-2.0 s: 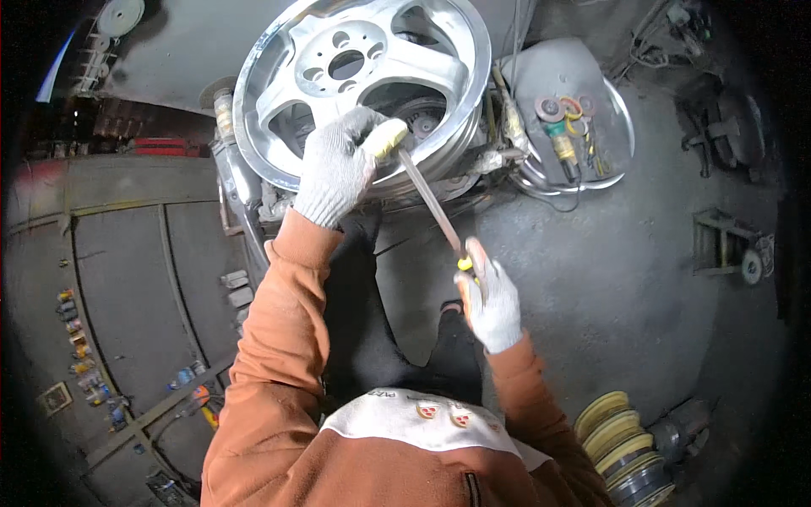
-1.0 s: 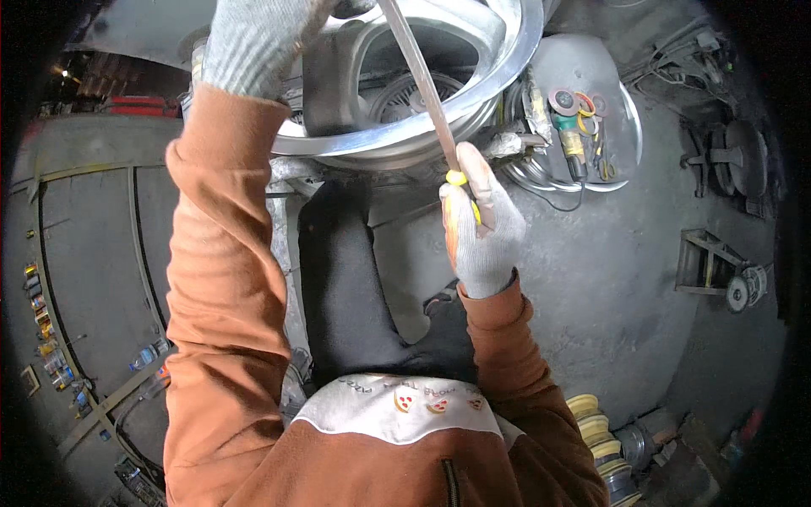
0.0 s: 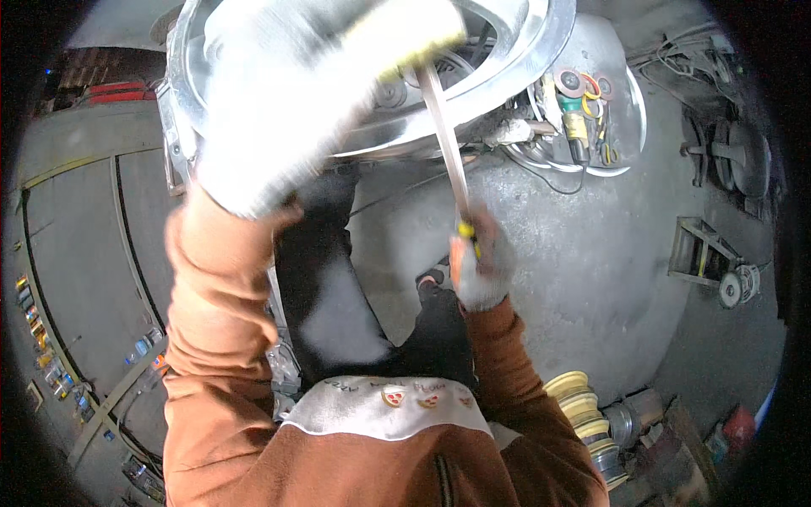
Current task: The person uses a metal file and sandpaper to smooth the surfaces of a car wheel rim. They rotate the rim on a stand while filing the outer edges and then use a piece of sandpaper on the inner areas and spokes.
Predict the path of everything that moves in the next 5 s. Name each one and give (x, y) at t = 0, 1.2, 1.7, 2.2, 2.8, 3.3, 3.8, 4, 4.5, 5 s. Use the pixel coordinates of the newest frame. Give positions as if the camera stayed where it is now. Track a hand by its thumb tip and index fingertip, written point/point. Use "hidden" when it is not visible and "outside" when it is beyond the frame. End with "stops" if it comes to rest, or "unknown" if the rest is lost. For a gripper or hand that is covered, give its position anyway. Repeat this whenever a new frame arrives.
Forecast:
metal file with yellow-black handle: (451, 158) (432, 101) (411, 77) (428, 142) (439, 146) (428, 183) (425, 136) (427, 134) (419, 106) (447, 157)
left hand: (415, 7)/(379, 11) outside outside (377, 2)/outside (387, 2)/outside (353, 61)/(336, 51) (350, 9)/outside outside outside (399, 33)/(381, 6)
right hand: (449, 226)/(462, 197) (461, 190)/(449, 165) (434, 184)/(443, 162) (437, 220)/(447, 201) (444, 219)/(459, 195) (434, 241)/(448, 214) (421, 230)/(453, 196) (425, 234)/(455, 191) (424, 210)/(439, 173) (439, 231)/(448, 201)

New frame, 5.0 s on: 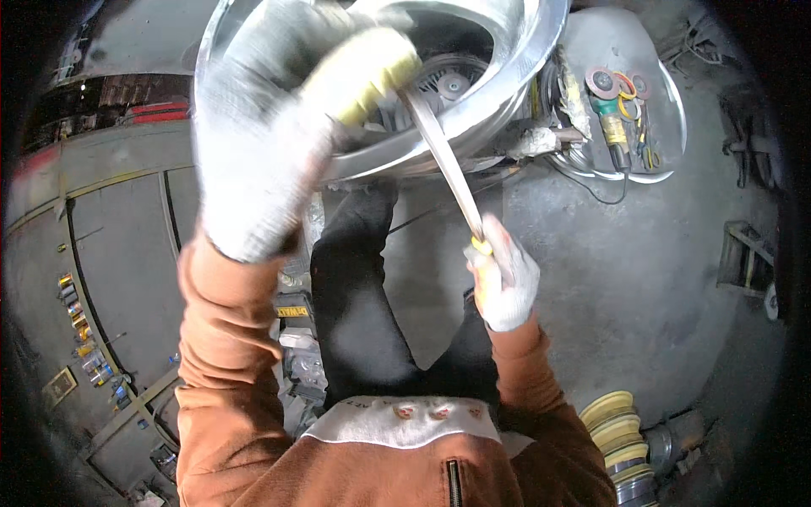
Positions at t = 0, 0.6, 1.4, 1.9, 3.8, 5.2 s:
metal file with yellow-black handle: (454, 175) (424, 104) (472, 174) (461, 150) (476, 167) (589, 217)
left hand: (362, 59)/(349, 34) outside (367, 52)/(356, 30) (327, 10)/outside (362, 39)/(350, 3) (224, 221)/(243, 218)
right hand: (463, 249)/(470, 218) (450, 205)/(456, 169) (483, 250)/(491, 217) (477, 227)/(478, 204) (484, 221)/(486, 193) (564, 297)/(580, 289)

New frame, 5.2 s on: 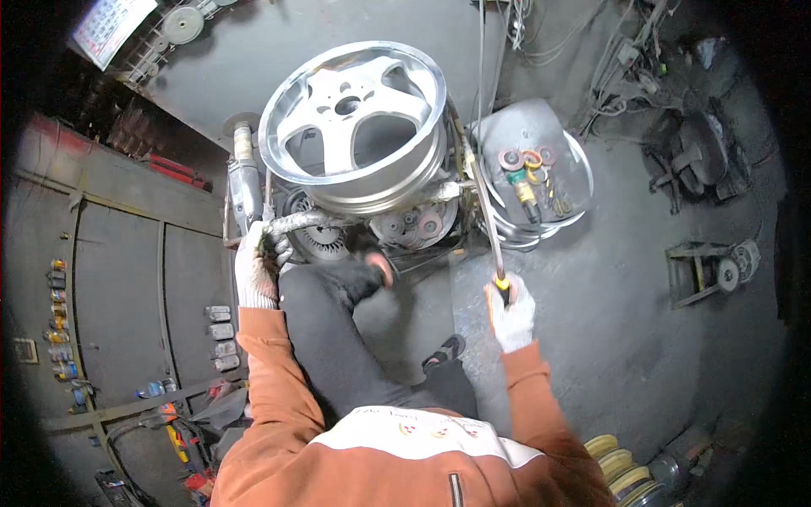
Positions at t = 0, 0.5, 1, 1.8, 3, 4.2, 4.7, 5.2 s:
silver alloy wheel rim: (355, 124) (365, 125) (370, 118) (322, 126) (299, 129) (303, 119) (310, 132) (306, 134)
metal file with yellow-black handle: (490, 228) (338, 135) (283, 181) (366, 19) (382, 101) (399, 123) (372, 94) (361, 77)
left hand: (256, 223)/(267, 227) (352, 216)/(381, 216) (332, 209)/(370, 195) (259, 85)/(272, 84) (315, 72)/(313, 48) (338, 71)/(325, 79) (316, 56)/(314, 60) (298, 47)/(295, 48)
right hand: (486, 288)/(497, 280) (387, 170)/(394, 158) (326, 183)/(334, 175) (351, 41)/(351, 52) (427, 166)/(423, 122) (470, 199)/(462, 159) (449, 154)/(437, 123) (435, 125)/(417, 98)

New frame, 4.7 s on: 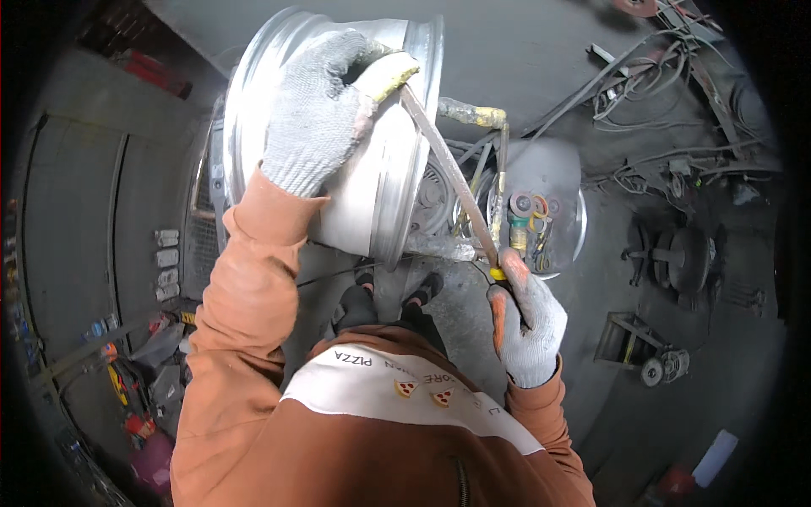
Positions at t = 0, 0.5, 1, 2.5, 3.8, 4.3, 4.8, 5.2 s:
metal file with yellow-black handle: (460, 188) (460, 160) (459, 171) (469, 211) (443, 158) (443, 142) (464, 208) (460, 210)
left hand: (406, 74)/(394, 71) (383, 42)/(373, 33) (360, 55)/(340, 27) (390, 145)/(409, 105) (368, 56)/(358, 42) (375, 80)/(367, 69) (400, 105)/(381, 89) (381, 97)/(370, 82)
right hand: (501, 294)/(509, 257) (506, 260)/(508, 224) (506, 274)/(500, 237) (505, 306)/(503, 269) (493, 243)/(483, 206) (483, 245)/(477, 201) (498, 293)/(492, 258) (497, 301)/(491, 261)

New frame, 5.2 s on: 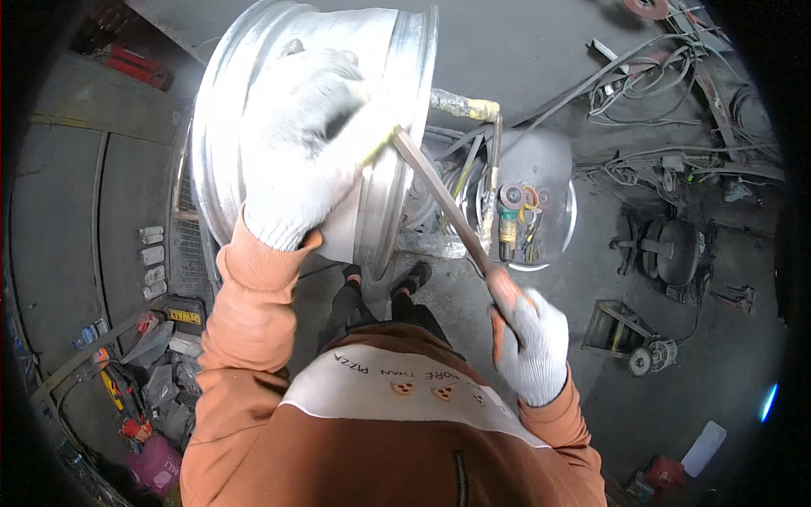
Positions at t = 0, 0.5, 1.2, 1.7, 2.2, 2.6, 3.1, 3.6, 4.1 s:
metal file with yellow-black handle: (459, 223) (464, 218) (472, 235) (456, 194) (452, 183) (448, 201) (473, 233) (451, 202) (465, 237)
left hand: (375, 98)/(363, 80) (391, 99)/(377, 80) (405, 116)/(375, 114) (379, 75)/(363, 71) (369, 69)/(351, 52) (372, 87)/(360, 75) (406, 117)/(389, 107) (367, 84)/(353, 77) (394, 107)/(384, 92)
right hand: (492, 310)/(487, 272) (504, 299)/(497, 264) (512, 316)/(502, 282) (494, 292)/(487, 252) (494, 286)/(485, 245) (489, 293)/(480, 257) (507, 314)/(499, 279) (488, 296)/(476, 255) (492, 310)/(485, 281)

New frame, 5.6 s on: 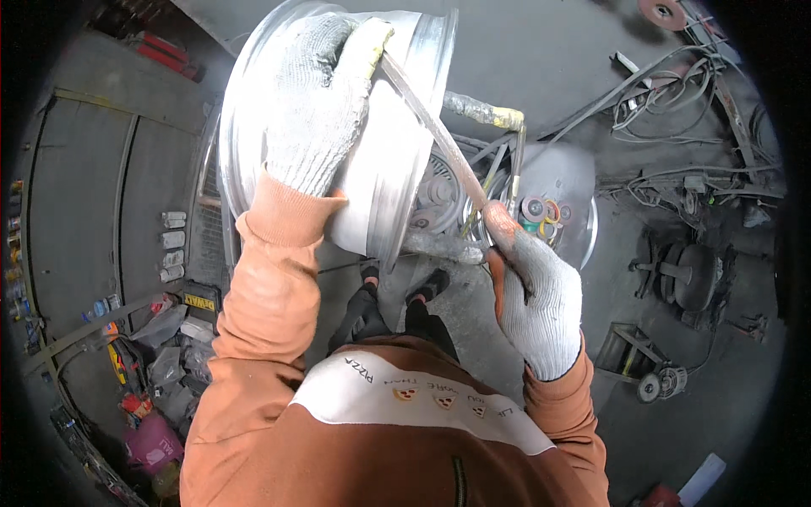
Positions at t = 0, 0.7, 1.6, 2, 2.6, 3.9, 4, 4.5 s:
silver alloy wheel rim: (338, 129) (337, 125) (332, 138) (328, 143) (323, 147) (353, 130) (345, 132) (353, 128)
metal file with yellow-black handle: (456, 160) (472, 225) (463, 214) (462, 212) (445, 159) (464, 165) (468, 245) (465, 229)
left hand: (364, 40)/(356, 27) (408, 89)/(399, 83) (408, 88)/(395, 82) (391, 65)/(376, 57) (384, 41)/(370, 10) (260, 11)/(284, 25) (255, 10)/(280, 24) (246, 5)/(270, 20)
right hand: (495, 258)/(490, 221) (494, 305)/(491, 268) (487, 298)/(488, 258) (494, 286)/(492, 250) (480, 241)/(475, 181) (484, 244)/(487, 197) (477, 281)/(485, 238) (468, 274)/(474, 231)

